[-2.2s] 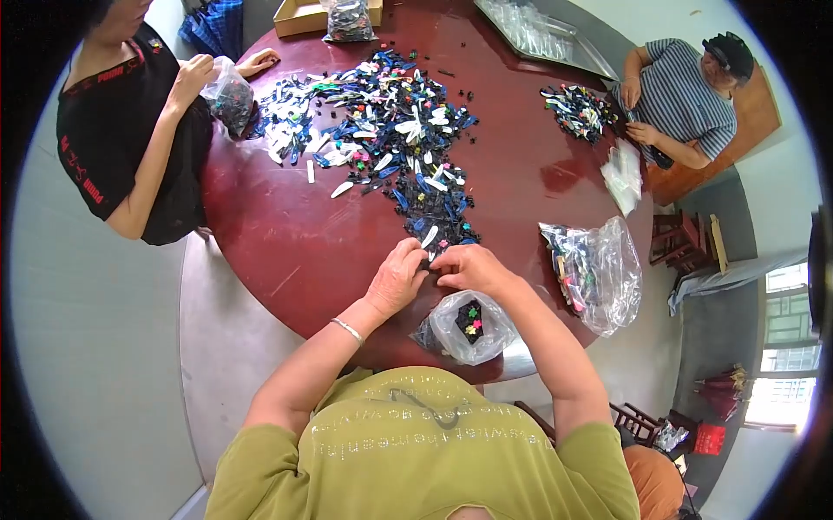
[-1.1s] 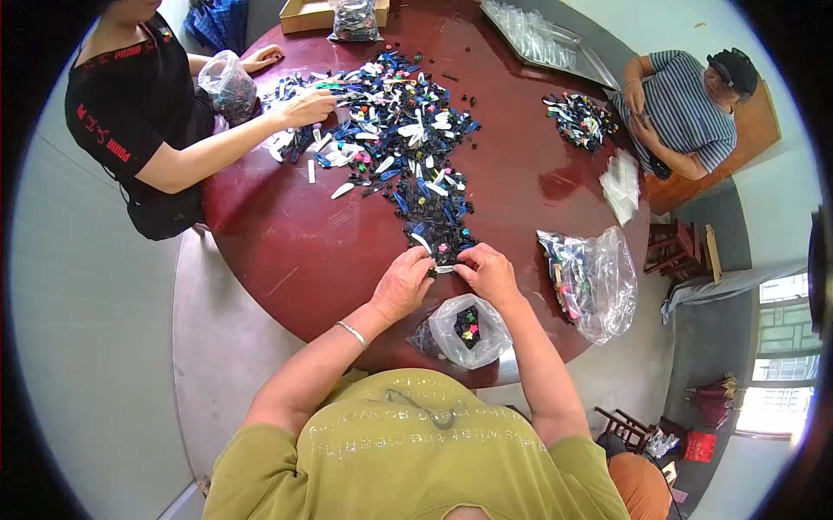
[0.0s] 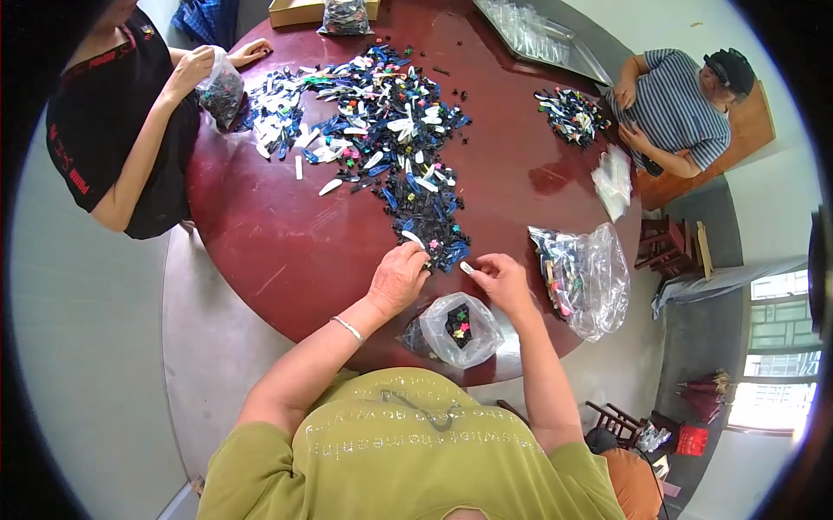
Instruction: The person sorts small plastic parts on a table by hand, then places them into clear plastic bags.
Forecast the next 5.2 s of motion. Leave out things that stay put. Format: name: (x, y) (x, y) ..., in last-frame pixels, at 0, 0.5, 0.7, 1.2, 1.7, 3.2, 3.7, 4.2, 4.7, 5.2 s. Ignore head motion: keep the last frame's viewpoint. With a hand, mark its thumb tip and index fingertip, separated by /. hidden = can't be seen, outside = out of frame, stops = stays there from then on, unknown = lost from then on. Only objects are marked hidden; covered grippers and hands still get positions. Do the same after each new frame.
white snap hair clip: (467, 268) (470, 248) stops
white snap hair clip: (413, 239) (413, 239) (413, 239) (413, 239) (413, 239) (411, 241) (414, 243) (413, 243) (420, 253) (420, 260)
left hand: (423, 276)/(426, 258) (416, 276)/(420, 257) (416, 274)/(420, 260) (419, 277)/(425, 260) (416, 281)/(419, 263) (405, 257)/(406, 229) (399, 262)/(408, 246) (398, 251)/(403, 235) (408, 262)/(417, 246) (425, 269)/(424, 246)
right hand: (473, 272)/(479, 261) (449, 270)/(452, 261) (446, 268)/(448, 259) (468, 274)/(466, 267) (439, 275)/(441, 267) (478, 296)/(472, 284) (427, 278)/(424, 266) (473, 310)/(471, 294) (444, 259)/(448, 251) (437, 255)/(441, 246)

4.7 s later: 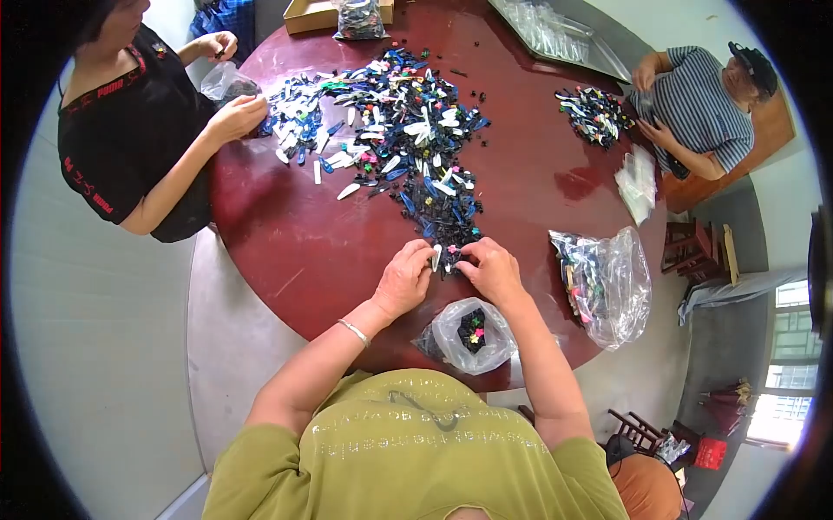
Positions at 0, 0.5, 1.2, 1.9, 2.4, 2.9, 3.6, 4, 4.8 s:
left hand: (424, 267)/(433, 250) (442, 273)/(440, 250) (433, 263)/(435, 245) (435, 264)/(435, 250) (433, 261)/(435, 247) (432, 264)/(435, 246) (432, 270)/(435, 248) stops
right hand: (461, 263)/(465, 255) (454, 259)/(458, 250) (491, 299)/(491, 293) (478, 271)/(478, 265) (463, 261)/(466, 251) (468, 262)/(471, 258) (452, 265)/(452, 257) (461, 262)/(464, 255) (482, 299)/(486, 298)

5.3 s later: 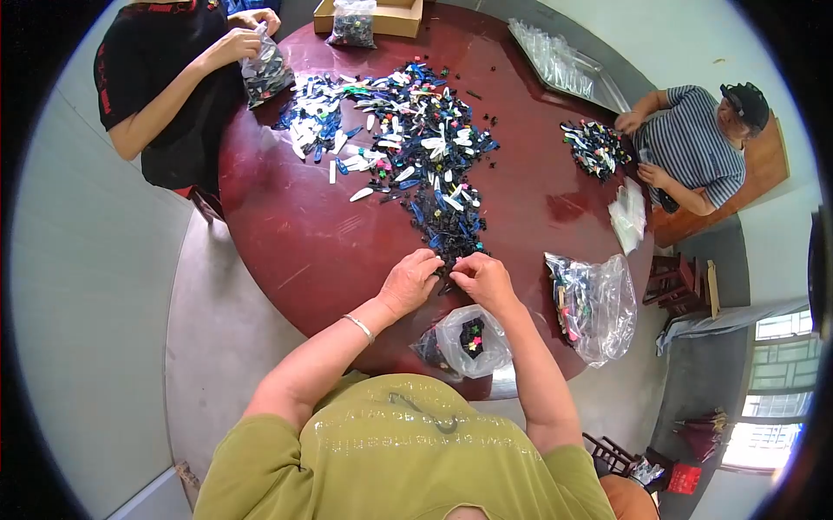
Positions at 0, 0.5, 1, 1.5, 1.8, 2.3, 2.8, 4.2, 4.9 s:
right hand: (454, 275)/(456, 268) (494, 307)/(497, 301) (459, 296)/(463, 288) (455, 294)/(461, 284) (487, 319)/(482, 307) (446, 279)/(448, 271) (492, 290)/(497, 281) (482, 323)/(483, 310) (446, 267)/(452, 260)

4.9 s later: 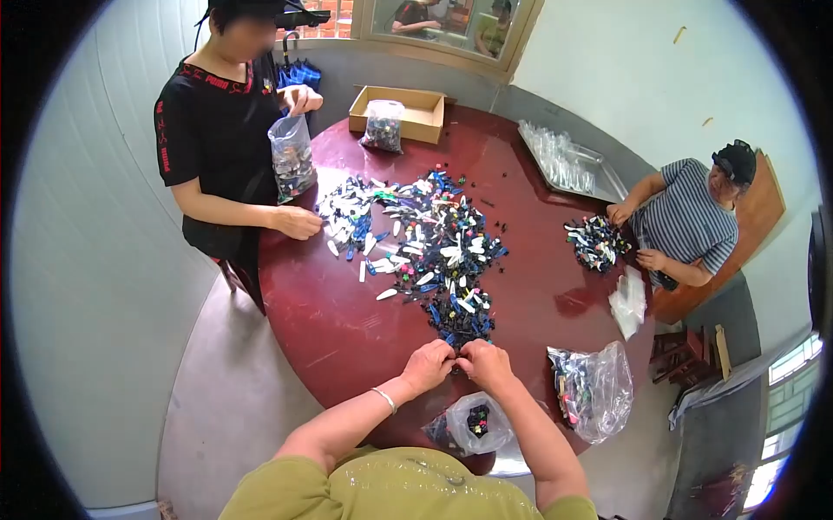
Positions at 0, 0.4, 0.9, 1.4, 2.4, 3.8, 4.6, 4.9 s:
clear plastic bag of small black clips: (475, 424) (475, 424) (475, 424) (475, 424) (470, 418) (465, 425) (478, 392) (485, 405)
left hand: (454, 362)/(449, 358) (453, 356)/(451, 352) (447, 358)/(448, 352) (446, 358)/(444, 354) (466, 391)/(468, 386) (450, 408)/(441, 402) (452, 373)/(454, 368) (480, 408)/(490, 391)
right hand: (458, 361)/(463, 355) (458, 364)/(461, 360) (466, 360)/(463, 353) (475, 375)/(476, 368) (490, 416)/(489, 397) (496, 422)/(497, 417) (494, 389)/(493, 387) (496, 395)/(494, 392)

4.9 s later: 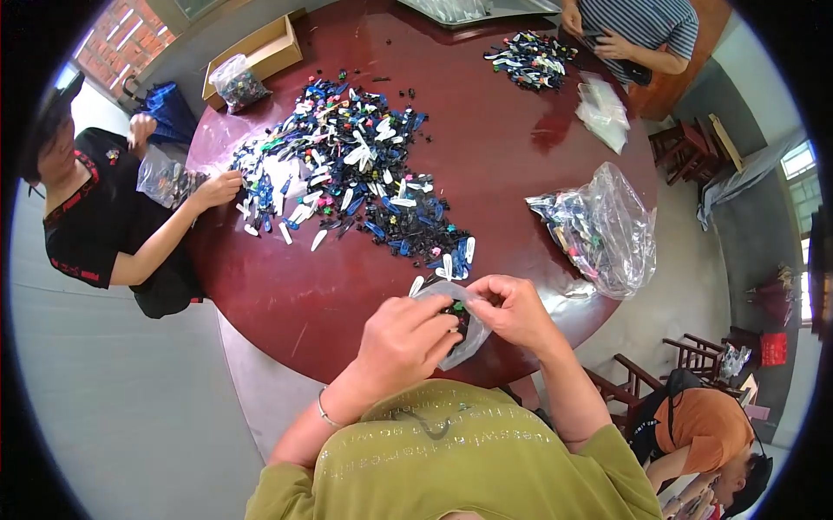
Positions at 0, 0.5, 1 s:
clear plastic bag of small black clips: (456, 325) (449, 349) (448, 339)
left hand: (449, 333)/(447, 312) (415, 360)/(416, 357) (428, 324)/(421, 323)
right hand: (470, 301)/(469, 297) (487, 357)/(476, 342) (460, 321)/(459, 306)

